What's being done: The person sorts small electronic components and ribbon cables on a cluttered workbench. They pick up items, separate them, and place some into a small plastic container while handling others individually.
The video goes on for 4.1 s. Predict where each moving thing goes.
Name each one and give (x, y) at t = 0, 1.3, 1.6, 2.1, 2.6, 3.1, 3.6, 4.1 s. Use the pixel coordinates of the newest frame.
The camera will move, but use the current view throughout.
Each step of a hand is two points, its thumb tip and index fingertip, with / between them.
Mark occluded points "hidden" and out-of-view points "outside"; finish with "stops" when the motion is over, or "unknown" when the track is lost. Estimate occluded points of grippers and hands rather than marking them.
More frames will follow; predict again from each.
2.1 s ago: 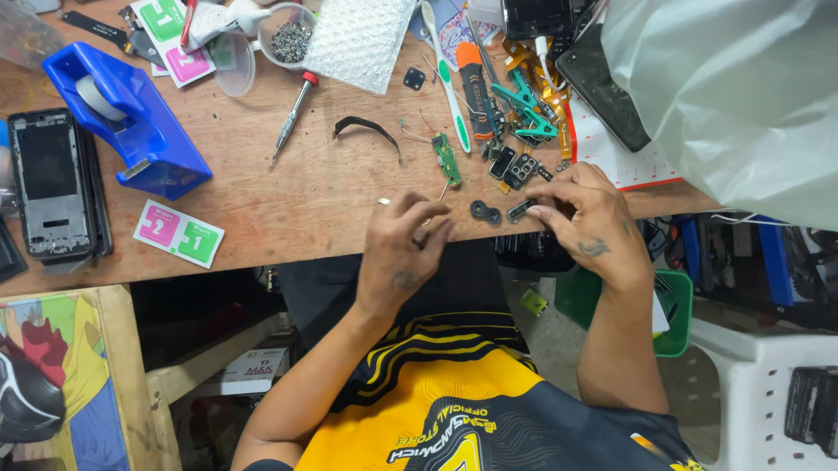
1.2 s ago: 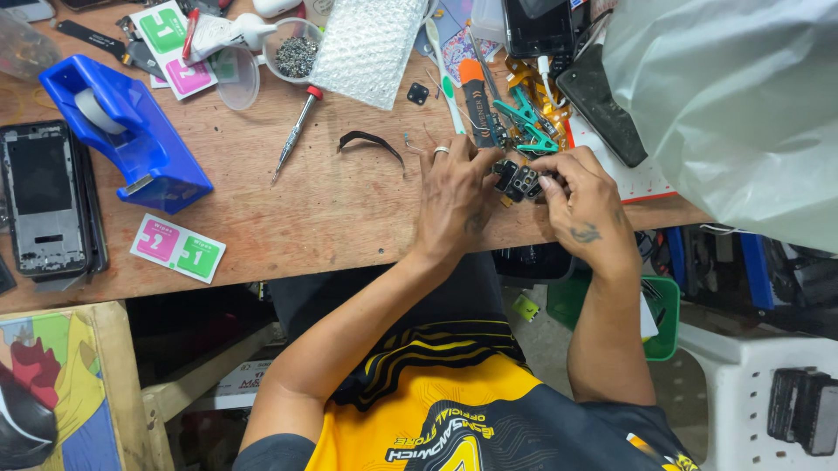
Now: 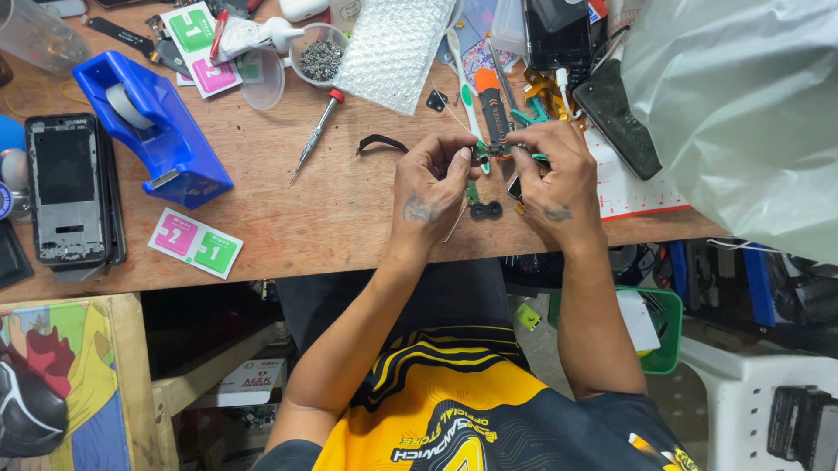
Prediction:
small dark circuit board: (490, 152) (466, 179) (480, 191) (476, 174) (469, 171) (449, 159) (453, 173) (437, 174)
left hand: (469, 148)/(476, 142) (440, 151)/(454, 144) (479, 170)/(490, 165) (477, 173)/(482, 182) (471, 175)/(471, 186) (452, 163)/(453, 173) (456, 174)/(452, 183) (436, 170)/(443, 180)
right hand: (511, 156)/(511, 134) (552, 137)/(546, 125) (562, 157)/(555, 140) (516, 165)/(524, 148) (496, 168)/(508, 156) (485, 175)/(499, 166) (474, 163)/(476, 161) (485, 160)/(491, 167)

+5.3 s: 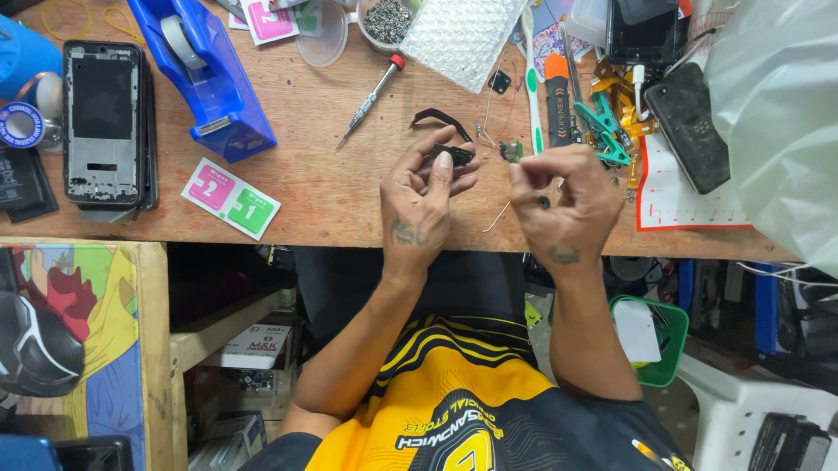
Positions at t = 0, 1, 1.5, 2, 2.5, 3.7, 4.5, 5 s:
orange ribbon cable: hidden hidden hidden hidden (532, 143) (545, 205) (525, 179) (516, 147)
small dark circuit board: (452, 156) (476, 166) (458, 175) (472, 167) (466, 172) (474, 202) (458, 194) (443, 196)
left hand: (445, 155)/(453, 133) (453, 163)/(473, 144) (454, 162)/(467, 160) (490, 162)/(495, 147) (492, 160)/(491, 160) (498, 197)/(503, 193) (477, 186)/(482, 184) (459, 182)/(473, 178)
right hand: (510, 167)/(524, 166) (484, 181)/(500, 136) (609, 149)/(622, 120) (579, 150)/(610, 110) (527, 189)/(559, 147) (531, 180)/(547, 156) (579, 131)/(600, 122) (524, 192)/(535, 179)

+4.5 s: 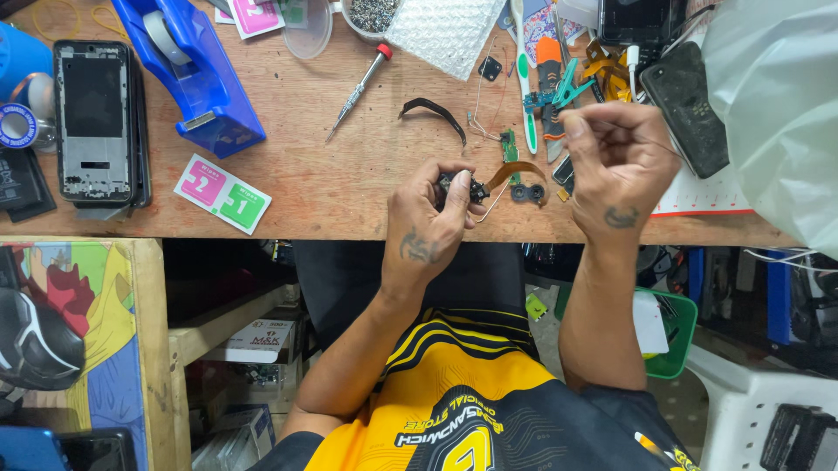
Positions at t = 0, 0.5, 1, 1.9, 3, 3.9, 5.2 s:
orange ribbon cable: (516, 167) (506, 135) (503, 138) (495, 169) (493, 133) (431, 144) (463, 162)
small dark circuit board: (449, 184) (433, 187) (433, 187) (430, 192) (433, 200) (412, 189) (357, 191)
left hand: (467, 176)/(474, 174) (449, 172)/(463, 168) (448, 175)/(466, 163) (457, 179)/(466, 167) (457, 181)/(463, 164) (430, 168)/(437, 151) (370, 167)/(371, 157)
right hand: (569, 116)/(590, 107) (514, 180)/(526, 167) (477, 195)/(491, 168) (511, 168)/(504, 164) (486, 185)/(501, 166) (461, 159)/(471, 139) (468, 176)/(466, 156)

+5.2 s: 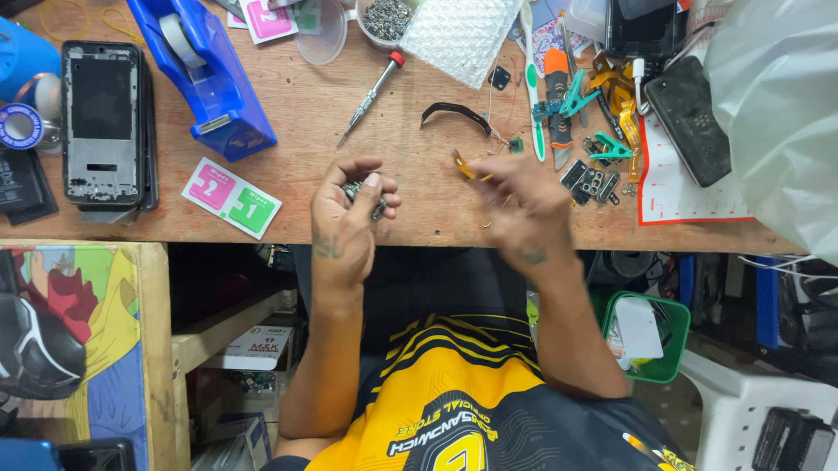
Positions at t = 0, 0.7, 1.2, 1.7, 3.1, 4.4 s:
orange ribbon cable: (471, 170) (490, 167) stops
green circuit board: (516, 145) (530, 158) (449, 184) (430, 188) (468, 191) (470, 199)
small dark circuit board: (364, 198) (437, 194) (435, 172) hidden (451, 204) hidden
blue circuit board: (546, 111) (546, 111) (546, 111) (544, 112) (499, 167) (465, 184)
left hand: (378, 173)/(378, 163) (451, 165)/(459, 157) (459, 156)/(467, 157) (437, 149)/(446, 143) (444, 169)/(468, 146) (455, 172)/(471, 145)
right hand: (477, 183)/(476, 164) (545, 170)/(552, 157) (511, 171)/(517, 153) (548, 127)/(551, 95) (500, 181)/(514, 169) (495, 182)/(497, 173)

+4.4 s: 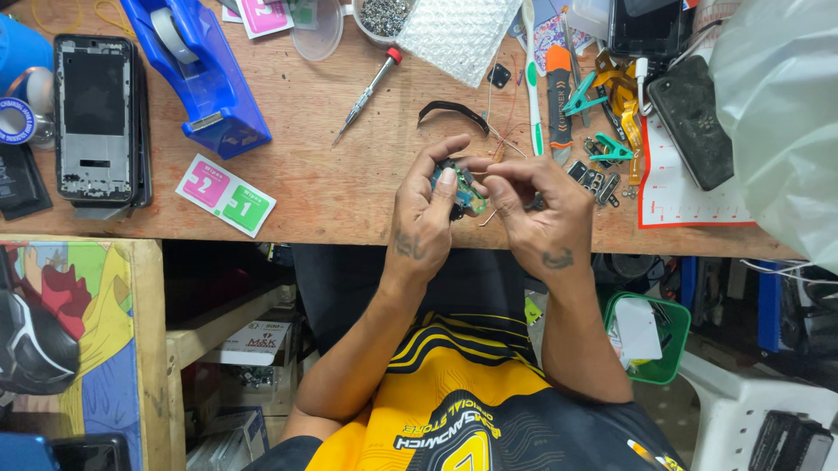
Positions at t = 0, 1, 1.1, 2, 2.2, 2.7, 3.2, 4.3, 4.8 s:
green circuit board: (465, 196) hidden hidden hidden hidden (440, 207) hidden hidden hidden
blue circuit board: (458, 182) (441, 198) (447, 200) (470, 197) (469, 193) hidden hidden hidden hidden
teal spring clamp: (581, 98) (581, 98) (581, 98) (581, 98) (597, 99) (601, 43) stops
left hand: (450, 169)/(467, 142) (446, 169)/(452, 154) (451, 169)/(459, 157) (477, 171)/(488, 163) (480, 170)/(487, 160) (437, 153)/(451, 153) (348, 183)/(348, 172) (258, 381)/(253, 373) (190, 426)/(177, 432)
right hand: (490, 179)/(492, 170) (588, 144)/(592, 129) (615, 140)/(622, 123) (604, 136)/(618, 117) (601, 128)/(607, 100) (644, 125)/(647, 115) (367, 221)/(373, 189) (268, 388)/(261, 373) (273, 369)/(256, 357)

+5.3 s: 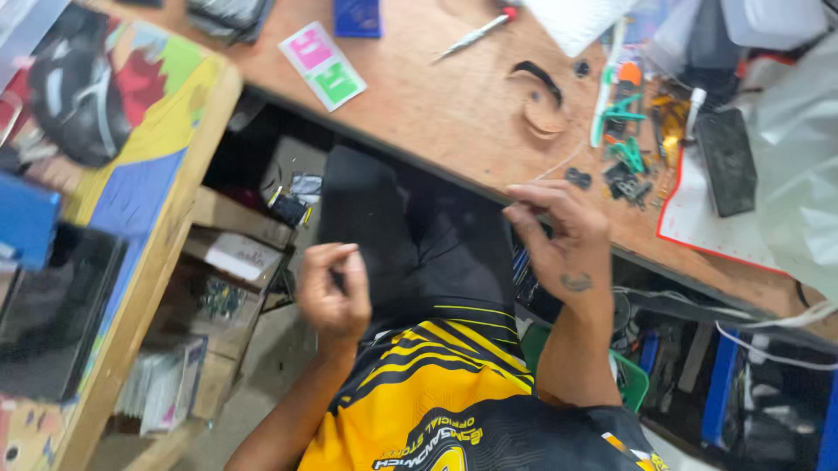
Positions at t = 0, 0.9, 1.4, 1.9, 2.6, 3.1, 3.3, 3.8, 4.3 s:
black ribbon cable: (540, 75) (540, 75) (589, 48) (569, 83) (565, 120) (563, 126) (563, 125) (566, 127) (569, 129)
orange ribbon cable: (538, 126) (519, 83) (501, 86) (500, 111) (516, 121) (517, 126) stops
bunch of orange flex cables: (669, 124) (669, 124) (669, 124) (669, 124) (669, 124) (711, 94) stops
left hand: (353, 253)/(352, 244) (567, 92)/(561, 87) (541, 86)/(535, 76) (568, 96)/(573, 77) (577, 114)/(588, 117) (574, 120)/(585, 124) (574, 120)/(584, 125) (576, 120)/(587, 126) (582, 123)/(592, 129)
right hand: (516, 209)/(518, 189) (618, 103)/(626, 92) (599, 70)/(601, 67) (569, 107)/(577, 96) (693, 143)/(737, 104) (675, 128)/(713, 99) (677, 133)/(699, 106) (692, 132)/(706, 108) (676, 128)/(701, 100)

